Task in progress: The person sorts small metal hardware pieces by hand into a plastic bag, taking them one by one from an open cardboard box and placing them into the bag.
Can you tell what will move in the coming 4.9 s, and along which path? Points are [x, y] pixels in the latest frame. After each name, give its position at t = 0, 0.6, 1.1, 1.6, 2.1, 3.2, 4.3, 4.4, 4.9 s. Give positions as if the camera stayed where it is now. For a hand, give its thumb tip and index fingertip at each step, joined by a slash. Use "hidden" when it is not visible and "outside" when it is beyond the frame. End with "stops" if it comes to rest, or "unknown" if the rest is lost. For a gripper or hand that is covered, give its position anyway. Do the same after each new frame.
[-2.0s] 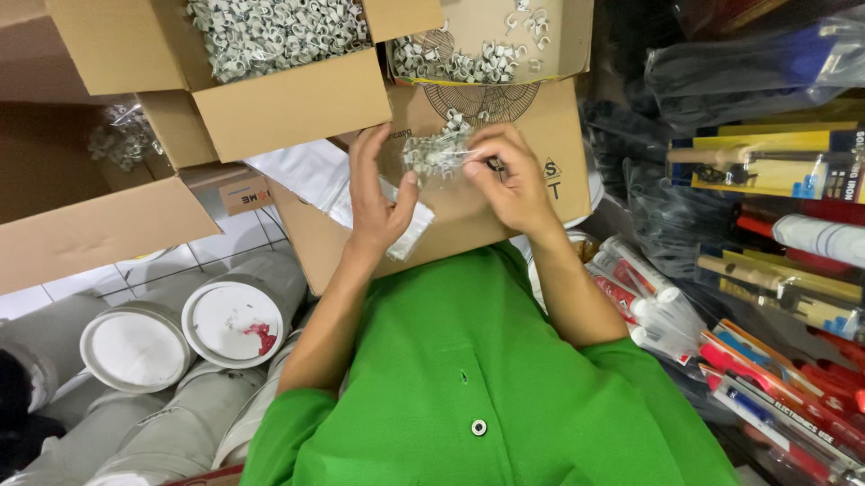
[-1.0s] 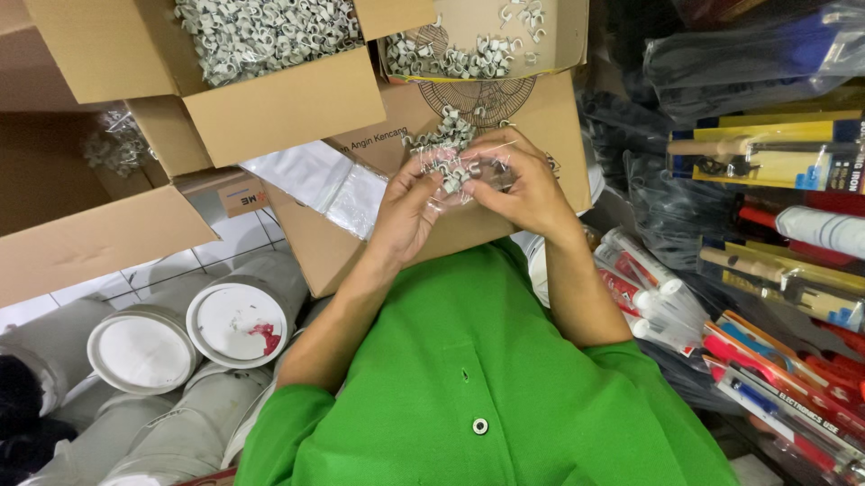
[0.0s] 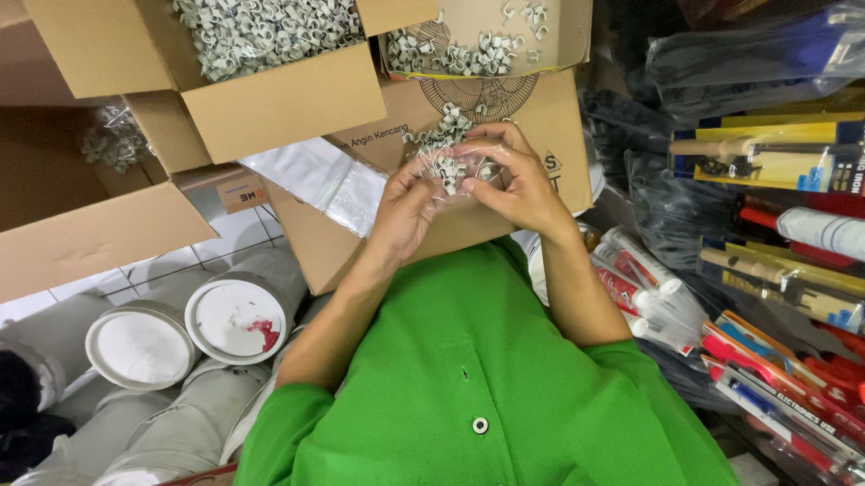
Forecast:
small clear plastic bag of clips: [451, 171] [446, 172] [446, 172] [447, 169] [449, 172] [439, 172] [427, 182] [429, 182] [436, 178]
small white cable clip: hidden hidden hidden hidden hidden hidden [506, 135] [512, 136] [492, 153]
left hand: [438, 183]/[449, 157] [425, 170]/[447, 147] [422, 167]/[448, 145] [415, 164]/[446, 145] [421, 167]/[450, 146] [407, 158]/[437, 145] [392, 168]/[421, 148] [396, 168]/[425, 147] [404, 166]/[431, 143]
right hand: [469, 186]/[459, 154] [466, 174]/[465, 159] [467, 174]/[465, 161] [491, 182]/[477, 150] [478, 191]/[468, 163] [500, 176]/[494, 148] [500, 140]/[510, 126] [504, 144]/[514, 130] [490, 159]/[497, 143]

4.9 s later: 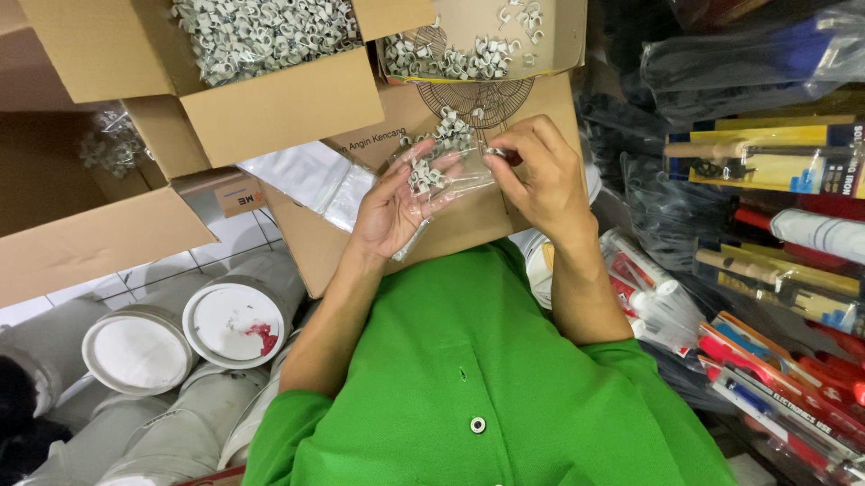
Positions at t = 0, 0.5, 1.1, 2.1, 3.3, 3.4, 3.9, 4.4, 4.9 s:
small clear plastic bag of clips: [437, 177] [435, 176] [416, 178] [422, 176] [413, 179] [413, 178] [417, 176] [424, 175] [437, 179]
small white cable clip: [492, 151] [477, 164] hidden hidden hidden hidden hidden hidden hidden
small white cable clip: [477, 113] [477, 113] [481, 120] [493, 132] hidden hidden hidden hidden hidden
small white cable clip: hidden hidden hidden hidden [461, 123] [473, 127] [495, 135] [505, 142] [480, 167]
left hand: [404, 166]/[431, 143] [404, 165]/[429, 142] [383, 165]/[406, 140] [387, 166]/[411, 141] [377, 170]/[402, 144] [376, 169]/[401, 143] [381, 167]/[404, 141] [389, 166]/[413, 142] [399, 168]/[426, 144]
right hand: [490, 158]/[497, 142] [482, 173]/[485, 154] [482, 133]/[481, 119] [494, 139]/[500, 129] [471, 133]/[456, 111] [476, 135]/[472, 119] [490, 141]/[489, 128] [505, 150]/[503, 135] [478, 178]/[473, 157]

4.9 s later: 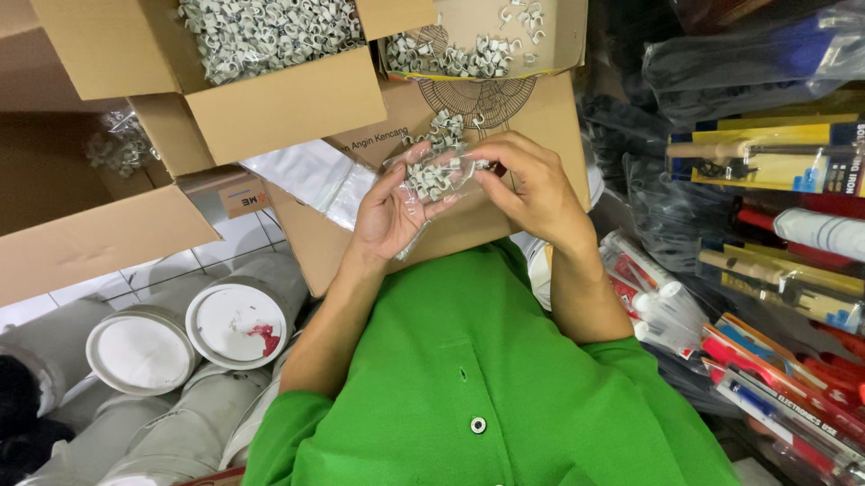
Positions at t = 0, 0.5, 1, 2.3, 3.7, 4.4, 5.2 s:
small clear plastic bag of clips: [437, 177] [408, 175] [415, 168] [458, 183] [373, 218] [400, 216] [447, 196]
left hand: [399, 166]/[426, 142] [373, 165]/[395, 141] [377, 166]/[400, 139] [408, 175]/[433, 160] [343, 209]/[351, 205] [370, 217]/[368, 213] [425, 207]/[434, 187]
right hand: [479, 176]/[474, 154] [504, 128]/[494, 106] [485, 133]/[487, 122] [483, 170]/[482, 166] [407, 210]/[410, 208] [440, 214]/[432, 208] [478, 207]/[476, 189]

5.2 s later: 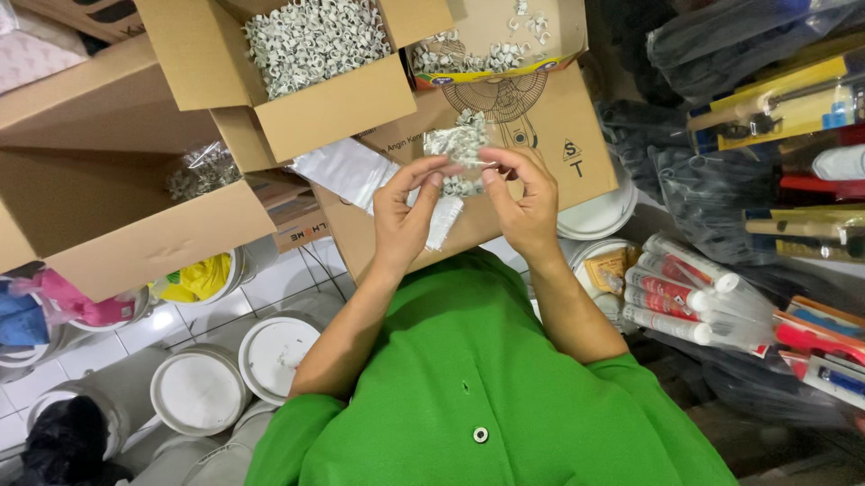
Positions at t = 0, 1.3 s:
small clear plastic bag of clips: [458, 165] [462, 191]
left hand: [439, 178]/[446, 159] [456, 201]/[456, 180]

